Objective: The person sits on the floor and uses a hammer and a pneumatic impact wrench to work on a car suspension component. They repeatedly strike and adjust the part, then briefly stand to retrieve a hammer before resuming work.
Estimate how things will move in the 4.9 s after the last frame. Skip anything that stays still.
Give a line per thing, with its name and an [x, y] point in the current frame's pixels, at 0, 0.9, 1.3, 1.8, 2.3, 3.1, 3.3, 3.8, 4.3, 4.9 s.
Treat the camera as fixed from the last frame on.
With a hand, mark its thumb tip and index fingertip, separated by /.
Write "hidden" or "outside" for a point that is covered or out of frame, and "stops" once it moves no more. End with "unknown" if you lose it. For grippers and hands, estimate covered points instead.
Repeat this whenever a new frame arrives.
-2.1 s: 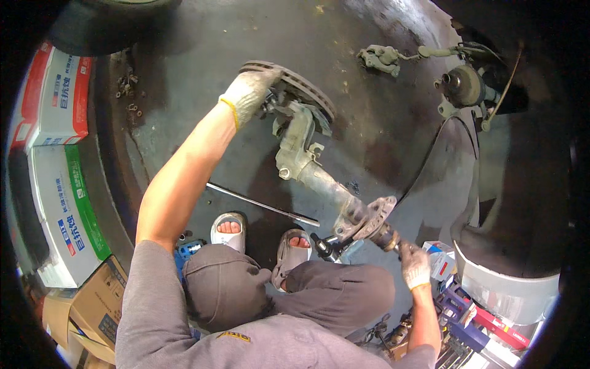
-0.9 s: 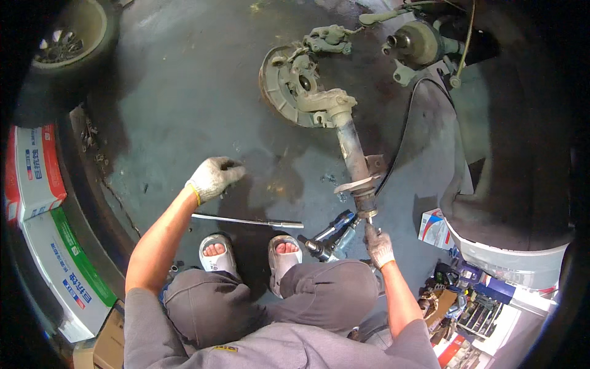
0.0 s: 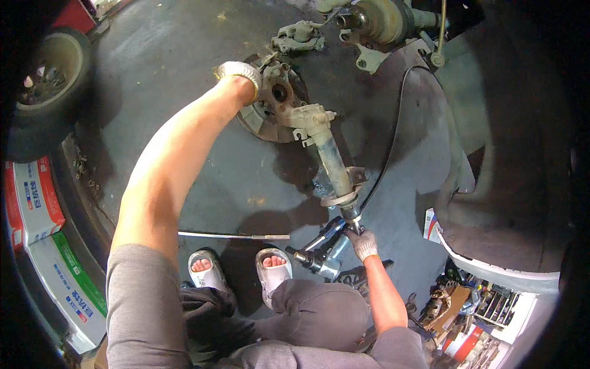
suspension strut with steering knuckle and brake disc: [319, 131] [287, 195] [284, 197] [281, 204] [283, 204] [288, 190] [289, 188] [299, 187] [302, 182] [300, 170]
small metal knuckle spreader tool: hidden hidden hidden hidden hidden hidden hidden [286, 196] [289, 193] [279, 176]
left hand: [249, 93]/[248, 88] [207, 189]/[199, 182] [212, 207]/[201, 202] [208, 201]/[196, 194] [210, 214]/[200, 204] [239, 214]/[232, 210] [265, 191]/[268, 191] [279, 192]/[298, 181] [284, 205]/[303, 185] [274, 165]/[287, 156]
right hand: [346, 231]/[352, 234] [344, 271]/[351, 268] [350, 262]/[355, 258] [337, 281]/[341, 278] [345, 242]/[347, 238] [343, 205]/[345, 204] [345, 199]/[347, 199] [350, 189]/[351, 188] [350, 180]/[353, 174] [349, 162]/[355, 156]

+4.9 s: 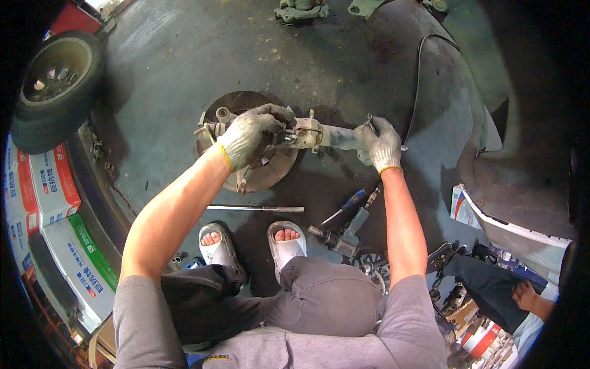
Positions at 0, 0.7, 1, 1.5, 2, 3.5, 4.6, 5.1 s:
suspension strut with steering knuckle and brake disc: [309, 134] [303, 137] [302, 159] [301, 176] [315, 177] [281, 155] [288, 148] [288, 152]
small metal knuckle spreader tool: [284, 137] [238, 151] [261, 141] [311, 154] [316, 168] [327, 170] [339, 164] [336, 163]
left hand: [278, 126]/[292, 117] [250, 138]/[253, 135] [264, 132]/[275, 131] [313, 166]/[319, 158] [321, 177]/[327, 155] [316, 187]/[313, 150] [323, 183]/[319, 152] [314, 181]/[315, 151]
right hand: [364, 126]/[371, 121] [369, 134]/[372, 130] [367, 177]/[367, 172] [356, 190]/[358, 192] [348, 171]/[353, 170] [328, 180]/[333, 156] [341, 172]/[336, 156] [342, 170]/[332, 158]

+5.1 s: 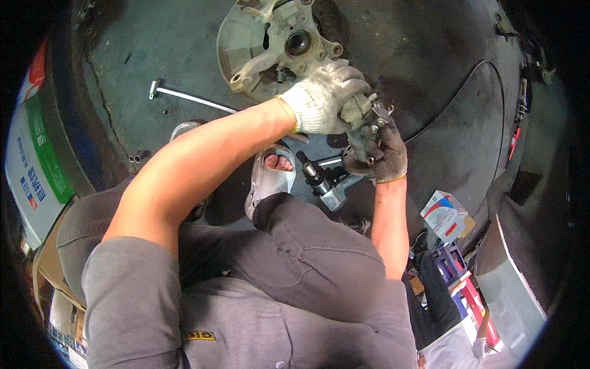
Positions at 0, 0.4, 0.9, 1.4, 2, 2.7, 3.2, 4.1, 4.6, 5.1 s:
small metal knuckle spreader tool: [380, 114] [373, 120] [370, 119] [367, 123] [371, 123] [372, 124] [368, 127] [362, 131] stops
left hand: [346, 120]/[367, 90] [346, 123]/[366, 89] [351, 136]/[370, 96] [353, 131]/[370, 106] [358, 132]/[370, 107] [360, 133]/[370, 109] [355, 135]/[371, 93] [347, 134]/[365, 88] stops
right hand: [386, 125]/[374, 106] [373, 128]/[376, 103] [373, 129]/[383, 109] [380, 124]/[383, 116] [388, 110]/[379, 110] [386, 118]/[379, 112] [375, 123]/[374, 107] [369, 136]/[372, 123] [370, 134]/[373, 119] [369, 124]/[371, 119]

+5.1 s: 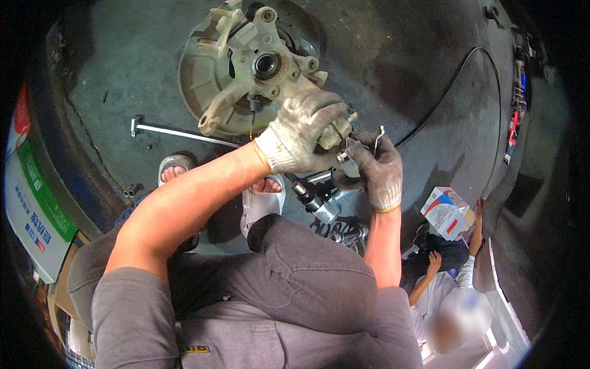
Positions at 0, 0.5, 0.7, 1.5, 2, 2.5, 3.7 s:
suspension strut with steering knuckle and brake disc: [299, 89] [302, 92] [303, 93] [301, 92] [301, 92] [317, 113] [317, 105]
left hand: [330, 155]/[348, 110] [326, 154]/[348, 129] [324, 152]/[346, 126] [321, 152]/[344, 124] [326, 158]/[343, 105] [316, 148]/[328, 91] [317, 146]/[346, 93]
right hand: [352, 145]/[354, 136] [364, 146]/[357, 131] [360, 153]/[351, 136] [340, 157]/[352, 131] [337, 153]/[343, 134] [346, 149]/[349, 131] [353, 150]/[354, 134]

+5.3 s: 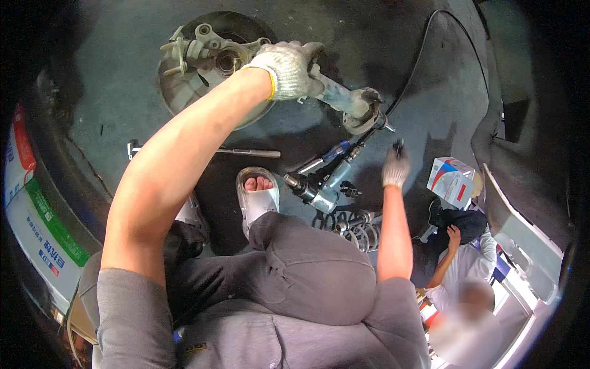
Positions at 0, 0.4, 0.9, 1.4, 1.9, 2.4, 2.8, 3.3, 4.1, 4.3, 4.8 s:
suspension strut with steering knuckle and brake disc: [309, 83] [305, 71] [298, 74] [286, 112] [280, 112] [275, 111] [280, 114] [280, 114] [280, 114] [280, 114] hidden
left hand: [316, 88]/[314, 44] [253, 91]/[269, 40] [195, 90]/[171, 41] [185, 73]/[168, 33] [200, 83]/[206, 29] [226, 95]/[244, 38] [207, 105]/[227, 25] outside unknown
right hand: [388, 153]/[394, 146] [383, 109]/[382, 94] [383, 113]/[382, 106] [348, 174]/[351, 172] [345, 124]/[348, 123] [364, 149]/[377, 149] [378, 167]/[382, 166] [389, 314]/[384, 297] [375, 341]/[361, 332] [388, 337]/[378, 332] [418, 334]/[415, 331]

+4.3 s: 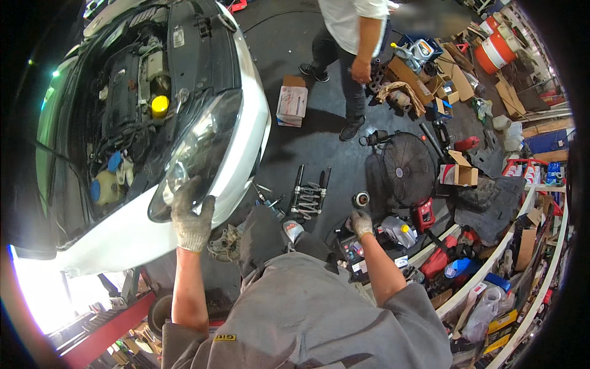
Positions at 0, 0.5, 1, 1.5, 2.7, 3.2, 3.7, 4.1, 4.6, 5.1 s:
ball-peen hammer: hidden hidden hidden hidden hidden hidden [141, 88] [141, 88] [141, 88] [151, 81]
left hand: [209, 199]/[196, 180] [298, 109]/[294, 97] [292, 51]/[287, 46] [298, 30]/[290, 29] outside outside [135, 7]/[127, 15] [127, 18]/[123, 26] [154, 45]/[158, 50] [153, 42]/[157, 48]
right hand: [352, 210]/[350, 214] [386, 171]/[382, 173] [382, 125]/[379, 133] [371, 50]/[370, 55] [325, 9]/[325, 11] outside outside [174, 19]/[178, 20] [152, 77]/[150, 79] [164, 73]/[164, 75]

